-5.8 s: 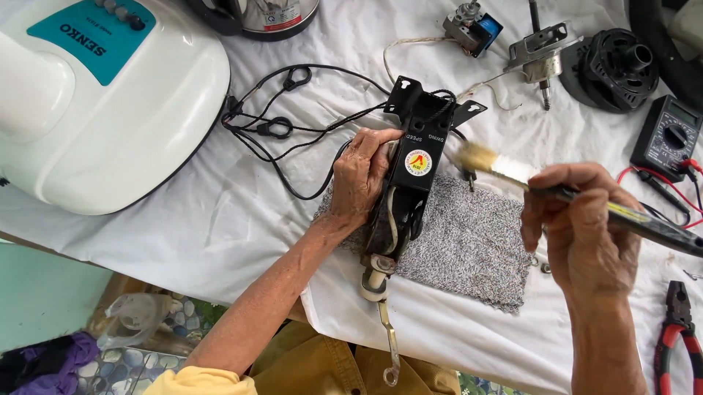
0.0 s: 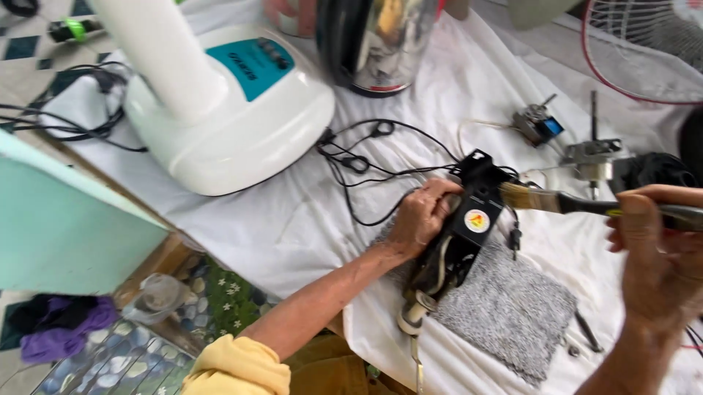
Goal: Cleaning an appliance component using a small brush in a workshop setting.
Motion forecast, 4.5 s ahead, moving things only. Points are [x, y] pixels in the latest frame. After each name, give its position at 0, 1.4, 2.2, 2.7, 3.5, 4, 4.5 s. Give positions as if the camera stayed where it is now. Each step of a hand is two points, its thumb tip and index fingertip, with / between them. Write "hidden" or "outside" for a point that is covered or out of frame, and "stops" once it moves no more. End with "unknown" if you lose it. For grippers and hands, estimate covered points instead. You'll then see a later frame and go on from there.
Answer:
small paintbrush with dark handle: [602, 207] [585, 225] [565, 251] [577, 257] [598, 275] [553, 293] [550, 318]
left hand: [447, 204]/[459, 192] [453, 199]/[467, 199] [459, 199]/[469, 199] [462, 198]/[470, 198] [454, 201]/[460, 198] [454, 203]/[465, 198] [459, 198]/[469, 197]
right hand: [631, 194]/[634, 200] [583, 223]/[582, 222] [560, 256]/[551, 250] [579, 263]/[569, 256] [594, 288]/[582, 279] [551, 300]/[541, 295] [547, 327]/[540, 320]

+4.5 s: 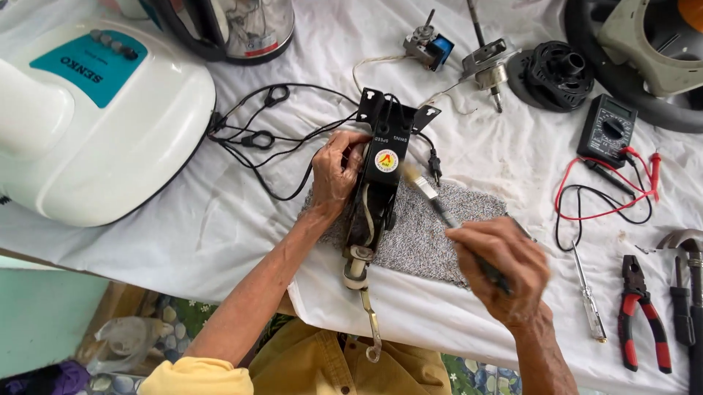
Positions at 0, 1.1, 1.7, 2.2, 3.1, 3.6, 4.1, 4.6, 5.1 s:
small paintbrush with dark handle: [456, 228] [498, 166] [413, 136] [334, 132] [430, 176] [410, 230] [416, 231] [445, 200] [454, 168]
left hand: [361, 141]/[371, 137] [359, 146]/[369, 139] [353, 149]/[364, 138] [346, 139]/[353, 142] [335, 135]/[351, 126] [338, 136]/[354, 126] [339, 136]/[355, 127] [343, 135]/[360, 128] [362, 143]/[363, 138]
right hand: [456, 238]/[447, 234] [482, 175]/[490, 167] [395, 125]/[414, 127] [318, 134]/[347, 118] [405, 162]/[418, 160] [412, 231]/[412, 231] [415, 244]/[413, 241] [458, 203]/[445, 202] [479, 159]/[468, 159]

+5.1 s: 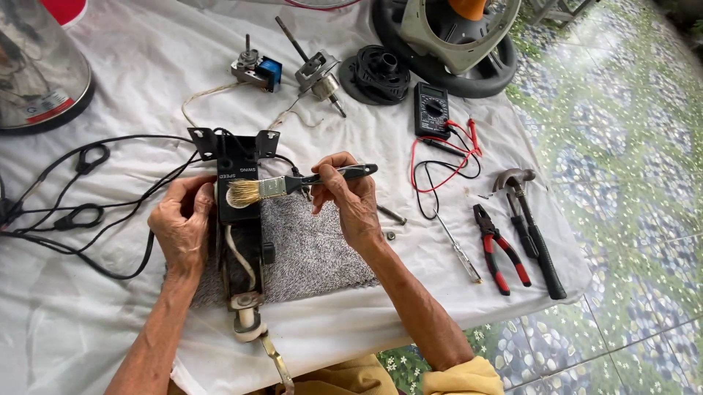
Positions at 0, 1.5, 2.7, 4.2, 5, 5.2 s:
black fan mounting bracket with switch box: [242, 217] [238, 215] [229, 216] [222, 209] [232, 203] [232, 203]
small paintbrush with dark handle: [304, 181] [300, 187] [324, 223] [239, 109] [275, 125] [301, 184]
left hand: [211, 181]/[211, 176] [234, 192]/[213, 164] [201, 192]/[205, 168] [176, 190]/[191, 172] [199, 186]/[200, 156] [195, 187]/[198, 157]
right hand: [322, 167]/[316, 169] [306, 193]/[304, 187] [338, 219]/[326, 223] [222, 123]/[244, 126] [284, 131]/[268, 124] [289, 166]/[298, 177]

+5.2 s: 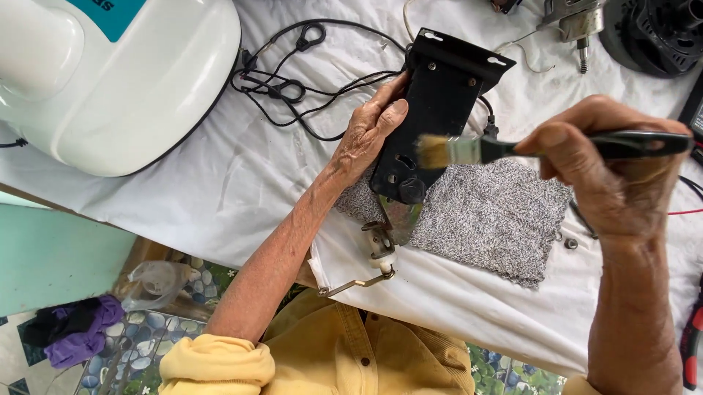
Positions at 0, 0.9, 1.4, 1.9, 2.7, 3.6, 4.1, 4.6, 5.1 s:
small paintbrush with dark handle: [544, 147] [434, 244] [485, 259] [535, 123] [483, 97] [517, 96] [571, 160] [536, 134] [474, 89]
right hand: [547, 119]/[541, 136] [436, 285]/[430, 267] [477, 278]/[474, 268] [508, 138]/[509, 137] [464, 106]/[463, 96] [532, 91]/[523, 91] [574, 162]/[561, 158] [529, 141]/[528, 135] [469, 100]/[464, 92]

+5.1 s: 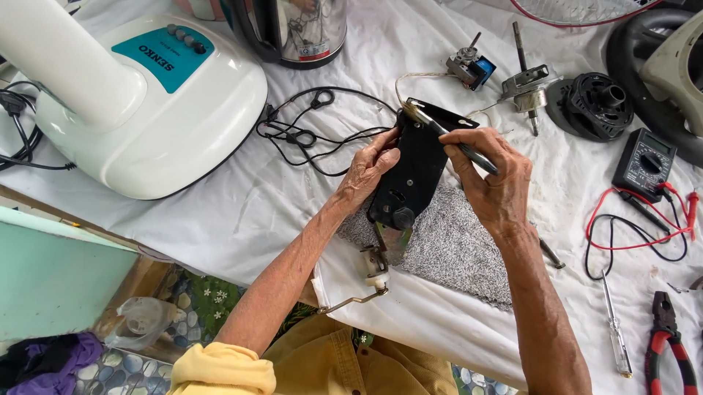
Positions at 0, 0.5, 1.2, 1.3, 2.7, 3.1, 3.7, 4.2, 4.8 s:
small paintbrush with dark handle: [450, 138] [510, 201] [476, 223] [470, 221] hidden [478, 217] [480, 221] [438, 205] [437, 146]
right hand: [447, 146]/[443, 140] [514, 199]/[504, 197] [468, 241]/[466, 226] [466, 243]/[462, 224] unknown

